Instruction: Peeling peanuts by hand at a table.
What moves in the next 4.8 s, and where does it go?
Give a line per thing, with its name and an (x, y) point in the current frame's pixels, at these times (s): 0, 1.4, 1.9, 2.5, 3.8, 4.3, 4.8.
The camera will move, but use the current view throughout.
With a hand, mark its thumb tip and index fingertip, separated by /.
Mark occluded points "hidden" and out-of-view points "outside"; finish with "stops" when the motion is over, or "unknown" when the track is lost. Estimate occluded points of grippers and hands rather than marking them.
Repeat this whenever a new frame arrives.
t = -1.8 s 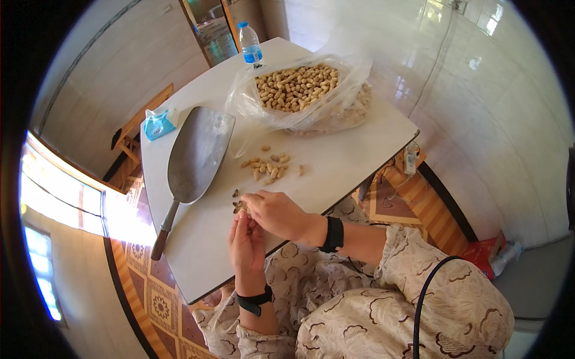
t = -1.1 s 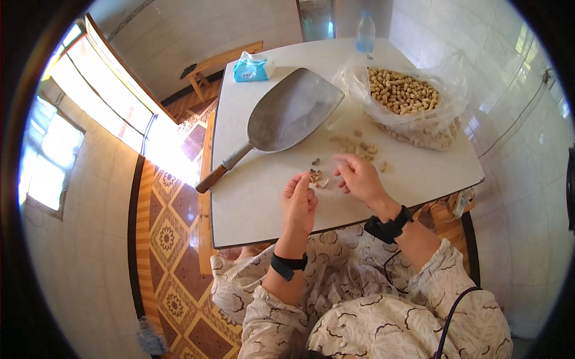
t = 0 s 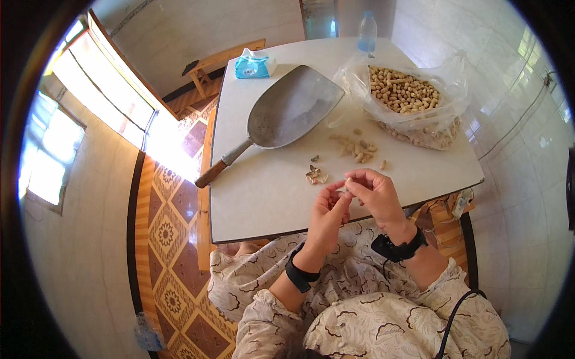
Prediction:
peanut pod: (346, 187) (340, 183) (338, 179) (313, 179) hidden hidden hidden
peanut pod: hidden hidden hidden hidden (355, 194) (348, 179) (341, 173)
left hand: (346, 191)/(348, 185) (331, 182)/(338, 183) (331, 184)/(338, 180) (303, 191)/(307, 184) (344, 185)/(356, 184) (339, 180)/(354, 178) (354, 159)/(364, 167)
right hand: (351, 182)/(348, 178) (348, 177)/(348, 186) (342, 172)/(346, 182) (322, 184)/(313, 171) (362, 186)/(356, 172) (350, 182)/(344, 167) (357, 160)/(356, 136)

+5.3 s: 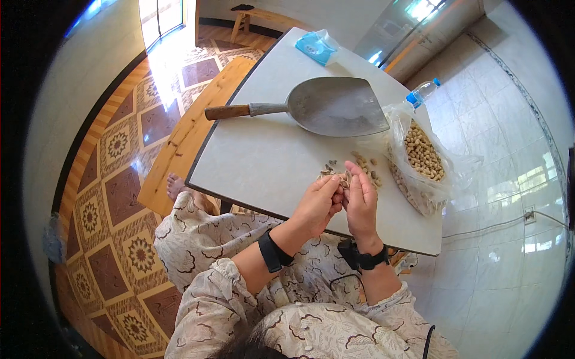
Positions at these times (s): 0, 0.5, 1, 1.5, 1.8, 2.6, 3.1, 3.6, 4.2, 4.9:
peanut pod: hidden hidden hidden (363, 184) (348, 196) (345, 194) (338, 181) (331, 187) hidden hidden
peanut pod: hidden hidden hidden hidden hidden hidden hidden hidden (371, 186) (358, 197)
left hand: (337, 176)/(344, 182) (341, 184)/(350, 185) (319, 179)/(325, 174) (331, 185)/(337, 180) (350, 197)/(353, 191) (347, 198)/(353, 194) (330, 183)/(342, 184) (328, 182)/(337, 187) (313, 173)/(311, 159) (352, 189)/(359, 189)
right hand: (356, 176)/(346, 163) (350, 183)/(349, 160) (366, 174)/(369, 160) (363, 189)/(367, 175) (359, 191)/(354, 180) (357, 195)/(350, 182) (344, 185)/(346, 167) (344, 187)/(349, 170) (372, 199)/(375, 182) (372, 195)/(367, 180)

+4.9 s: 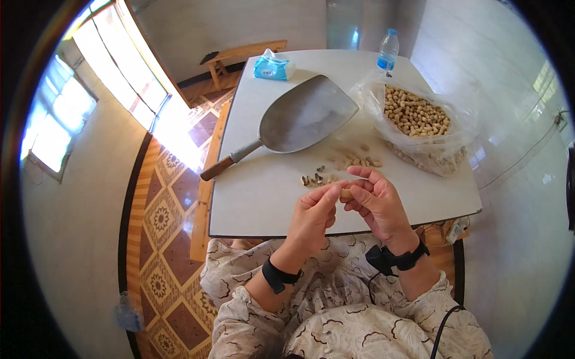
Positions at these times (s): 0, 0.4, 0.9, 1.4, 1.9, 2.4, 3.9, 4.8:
peanut pod: (345, 193) (351, 212) (370, 200) (352, 189) hidden hidden hidden hidden
left hand: (334, 189)/(346, 184) (355, 217)/(358, 207) (363, 209)/(367, 197) (346, 182)/(356, 188) (295, 170)/(303, 168) (322, 211)/(322, 223) (327, 175)/(334, 164) (316, 176)/(326, 177)
right hand: (355, 187)/(351, 172) (360, 205)/(353, 192) (378, 194)/(375, 176) (358, 187)/(350, 167) (338, 171)/(337, 159) (341, 172)/(335, 166) (334, 167)/(328, 159) (326, 177)/(319, 166)

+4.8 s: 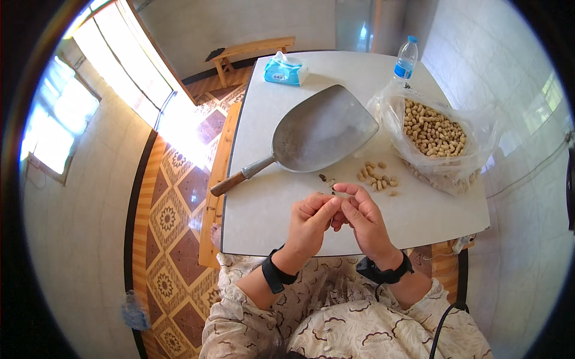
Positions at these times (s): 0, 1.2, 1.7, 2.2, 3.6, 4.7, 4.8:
peanut pod: hidden hidden hidden hidden (341, 197) (349, 189) (353, 186)
handful of reddish peanut kernels: hidden (328, 213) (316, 210) (320, 209) hidden (332, 214) (334, 215)
left hand: (334, 200)/(344, 201) (332, 198)/(341, 197) (321, 190)/(330, 186) (326, 194)/(337, 189) (342, 204)/(349, 203) (336, 193)/(342, 199) (339, 195)/(345, 200)
right hand: (345, 203)/(337, 189) (352, 190)/(351, 174) (369, 176)/(369, 158) (366, 176)/(362, 167) (346, 200)/(341, 188) (360, 185)/(354, 170) (361, 186)/(356, 170)

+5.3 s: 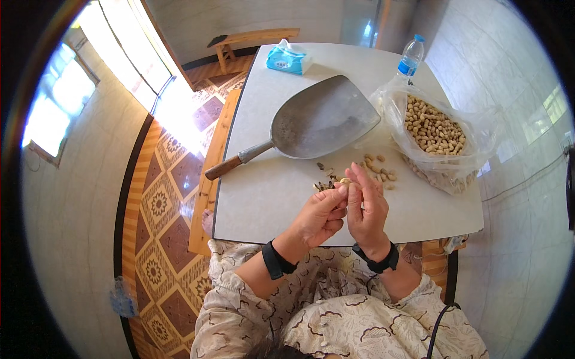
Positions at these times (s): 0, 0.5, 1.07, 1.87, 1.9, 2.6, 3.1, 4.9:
peanut pod: hidden hidden (376, 175) (372, 179) (373, 179) (353, 187) (344, 185) hidden
left hand: (341, 186)/(345, 195) (339, 185)/(341, 193) (332, 183)/(339, 183) (328, 187)/(339, 182) (328, 188)/(340, 182) (343, 187)/(353, 184) (340, 186)/(352, 186) (332, 185)/(343, 180)
right hand: (353, 186)/(355, 165) (351, 181)/(359, 160) (374, 182)/(376, 169) (373, 180)/(370, 164) (374, 180)/(372, 164) (363, 182)/(356, 168) (346, 194)/(344, 175) (390, 193)/(390, 175)

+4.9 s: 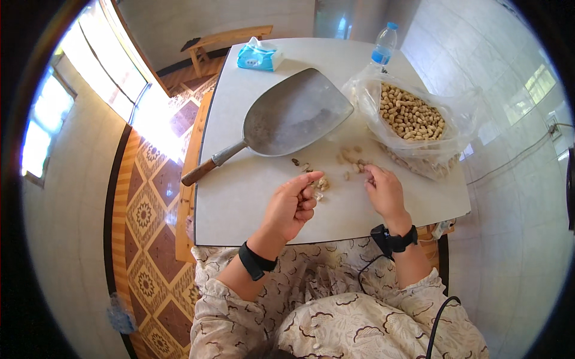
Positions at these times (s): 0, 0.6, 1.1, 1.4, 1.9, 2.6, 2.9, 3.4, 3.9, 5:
peanut pod: (368, 176) (321, 180) (316, 181) (317, 177) (310, 182) hidden hidden hidden hidden hidden
peanut pod: hidden hidden hidden hidden hidden (362, 164) (351, 169) (325, 178) (319, 180) hidden
left hand: (308, 180)/(319, 174) (309, 181)/(320, 178) (312, 183)/(322, 179) (310, 183)/(321, 179) (304, 180)/(320, 179) (292, 180)/(303, 171) (299, 180)/(311, 172) (318, 181)/(328, 176) (311, 183)/(321, 181) (293, 175)/(304, 169)
right hand: (370, 183)/(368, 165) (328, 186)/(335, 166) (324, 185)/(324, 170) (321, 179)/(319, 165) (318, 183)/(316, 168) (363, 168)/(362, 155) (347, 177)/(343, 162) (334, 176)/(329, 170) (326, 179)/(322, 165) (341, 158)/(336, 148)

